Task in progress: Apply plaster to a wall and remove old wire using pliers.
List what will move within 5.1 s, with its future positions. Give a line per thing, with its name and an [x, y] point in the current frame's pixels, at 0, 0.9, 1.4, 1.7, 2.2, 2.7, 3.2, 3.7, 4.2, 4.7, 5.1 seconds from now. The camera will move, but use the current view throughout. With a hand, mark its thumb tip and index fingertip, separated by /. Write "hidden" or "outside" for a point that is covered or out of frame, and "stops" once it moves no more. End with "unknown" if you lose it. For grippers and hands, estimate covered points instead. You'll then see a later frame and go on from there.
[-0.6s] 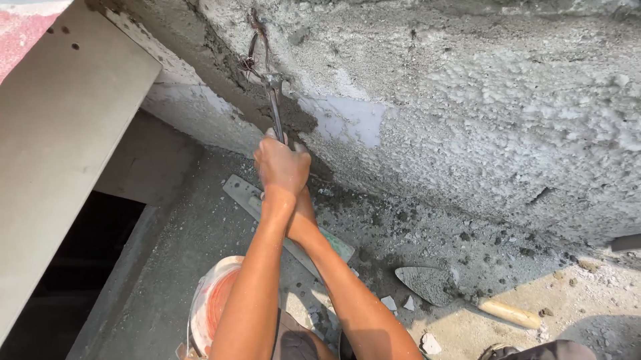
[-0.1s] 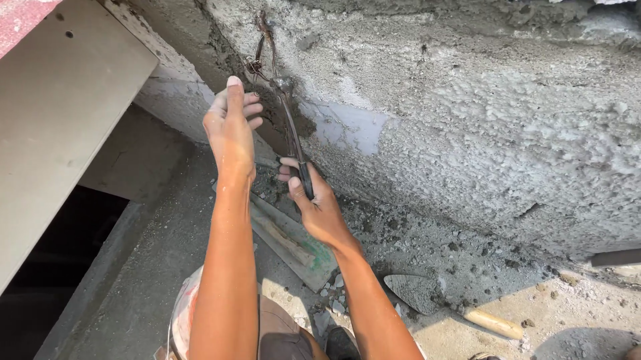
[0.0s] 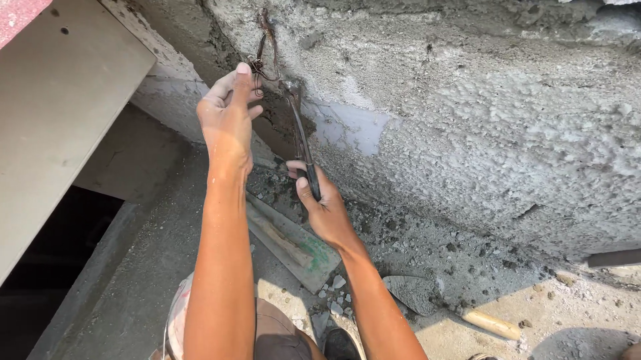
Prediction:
long metal pincer pliers: [302, 140] [300, 130] [300, 128] [298, 129] [295, 127] [303, 126] [302, 109] [311, 111] [298, 114] [296, 140] [323, 138]
rusty twisted wire: [257, 64] [248, 52] [249, 52] [248, 52] [244, 49] [250, 50] [260, 53] stops
left hand: [239, 68]/[249, 73] [251, 59]/[247, 64] [251, 57]/[246, 64] [250, 57]/[245, 63] [246, 55]/[245, 60] [255, 58]/[246, 61] [321, 104]/[313, 128] [324, 116]/[320, 128] [314, 128]/[311, 130] [312, 151]/[308, 156] [305, 122]/[327, 115]
right hand: [297, 179]/[290, 166] [297, 171]/[295, 165] [297, 169]/[296, 159] [297, 173]/[295, 162] [293, 171]/[290, 161] [300, 167]/[318, 173] [300, 188]/[313, 182] [298, 176]/[308, 176] [288, 188]/[294, 177] [287, 209]/[294, 203] [311, 186]/[314, 180]

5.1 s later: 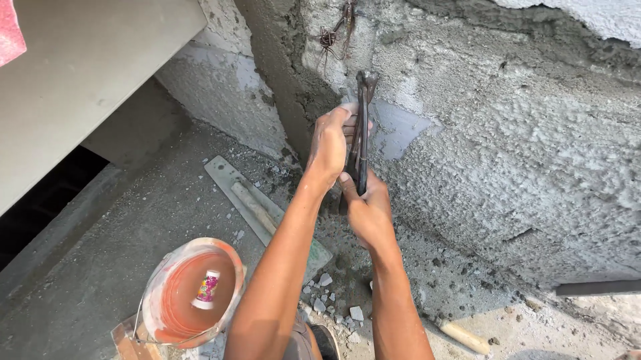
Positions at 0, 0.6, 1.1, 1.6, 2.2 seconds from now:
long metal pincer pliers: [362, 133] [334, 132] [340, 141] [337, 149] [345, 137]
rusty twisted wire: [329, 38] [314, 37] [311, 42] [320, 44] [330, 53]
left hand: [349, 114]/[368, 113] [314, 55]/[324, 53] [305, 58]/[309, 53] [316, 62]/[317, 58] [327, 68]/[327, 64]
right hand: [341, 175]/[342, 171] [322, 173]/[327, 153] [324, 181]/[335, 152] [323, 182]/[328, 162] [332, 167]/[330, 165]

